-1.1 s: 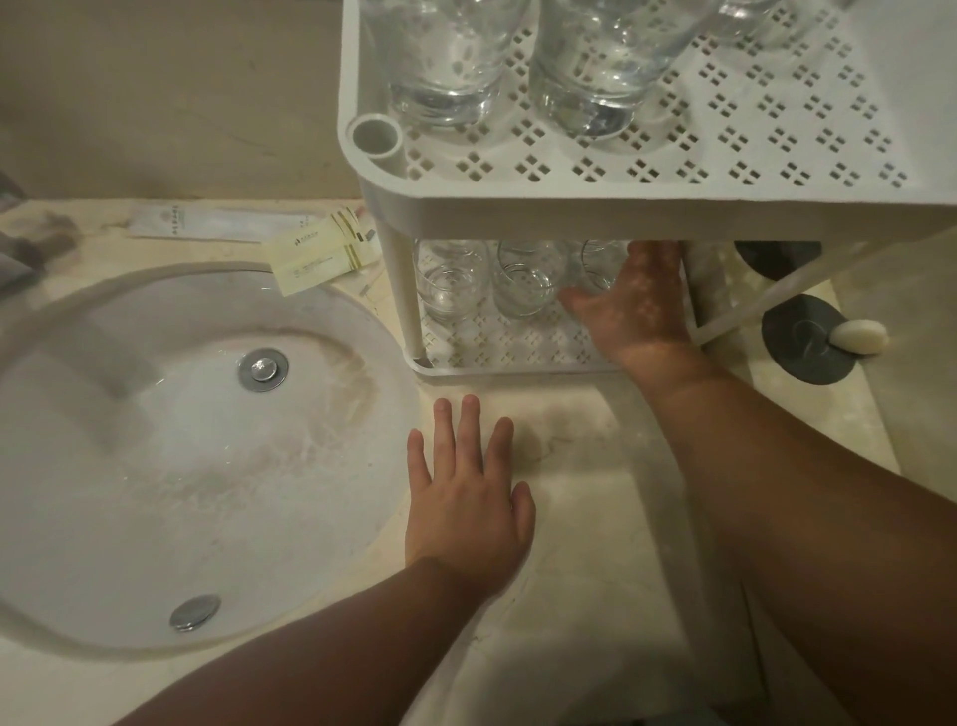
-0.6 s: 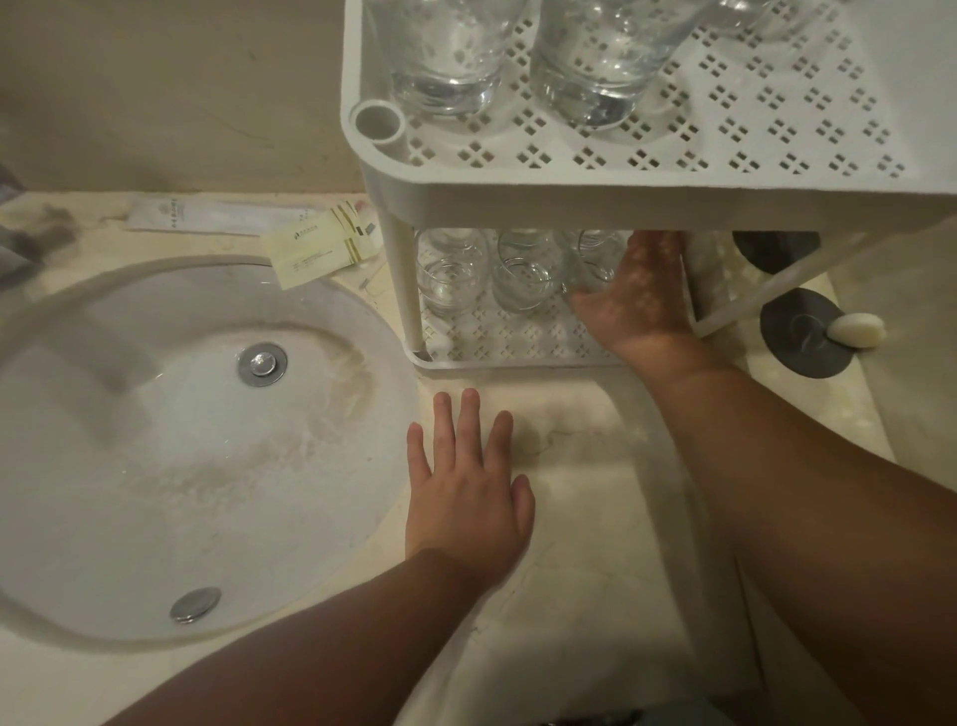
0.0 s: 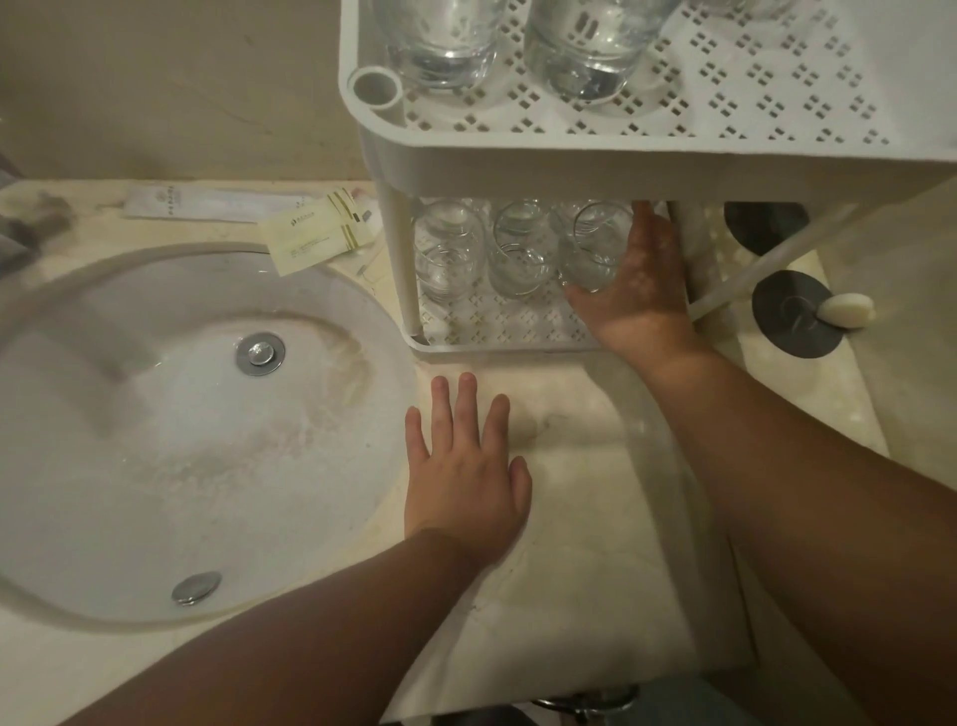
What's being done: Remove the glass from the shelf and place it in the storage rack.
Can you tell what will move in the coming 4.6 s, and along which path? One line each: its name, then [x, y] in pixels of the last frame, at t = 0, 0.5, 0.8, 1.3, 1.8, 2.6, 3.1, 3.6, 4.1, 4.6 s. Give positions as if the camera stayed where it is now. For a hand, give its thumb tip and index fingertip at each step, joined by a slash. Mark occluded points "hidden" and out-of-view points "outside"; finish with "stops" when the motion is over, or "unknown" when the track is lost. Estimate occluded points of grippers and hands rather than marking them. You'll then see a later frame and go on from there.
clear glass tumbler: [595, 39] [595, 39] [595, 39] [595, 39] [602, 14] [698, 38] [799, 61] [895, 71] [928, 59] [939, 48]
clear glass tumbler: [443, 36] [443, 36] [443, 36] [443, 36] outside [470, 14] [468, 30] [467, 28] [463, 22] [482, 54]
left hand: [515, 457]/[495, 401] [506, 459]/[496, 395] [512, 416]/[513, 332] [537, 197]/[603, 6] outside outside outside outside outside outside
right hand: [565, 275]/[638, 191] [579, 299]/[651, 213] [578, 308]/[624, 233] [644, 145]/[675, 133] outside outside [853, 35]/outside [932, 66]/outside [935, 74]/outside [917, 20]/outside

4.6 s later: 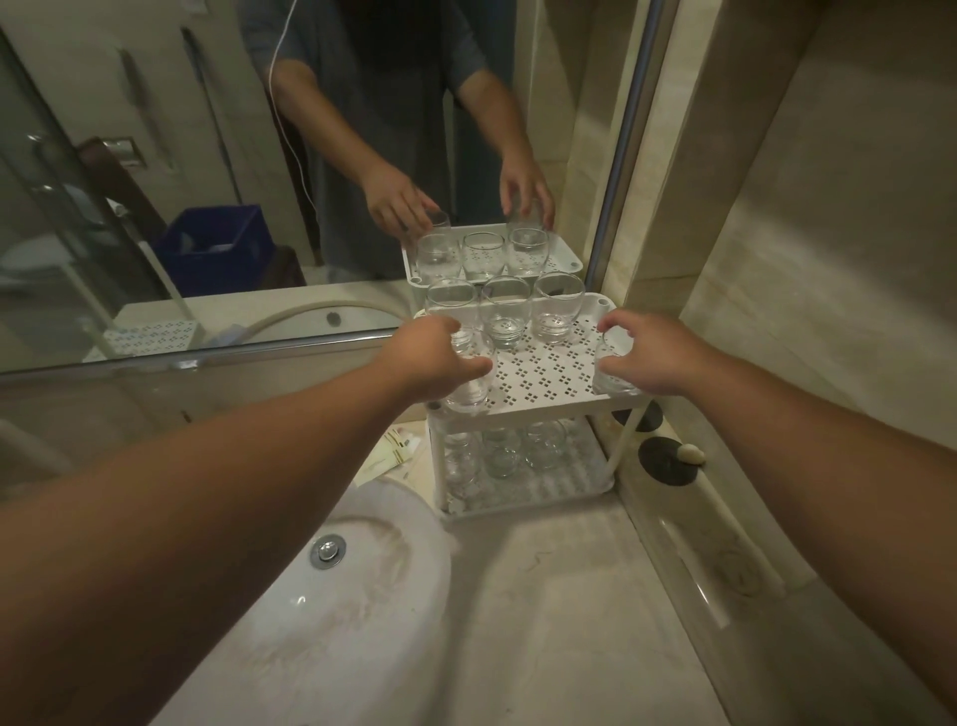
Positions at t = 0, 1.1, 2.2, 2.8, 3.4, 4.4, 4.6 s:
clear glass tumbler: [556, 307] [556, 307] [579, 295] [576, 284] [565, 276] stops
left hand: [489, 359]/[453, 316] [495, 363]/[472, 323] [490, 307]/[467, 280] [472, 308]/[448, 265] [484, 312]/[445, 265] [468, 312]/[447, 267] [468, 314]/[446, 266]
right hand: [599, 360]/[595, 327] [566, 296]/[574, 246] [560, 301]/[550, 266] [552, 290]/[533, 252] [497, 316]/[483, 274] [507, 321]/[493, 282] [510, 325]/[496, 284]

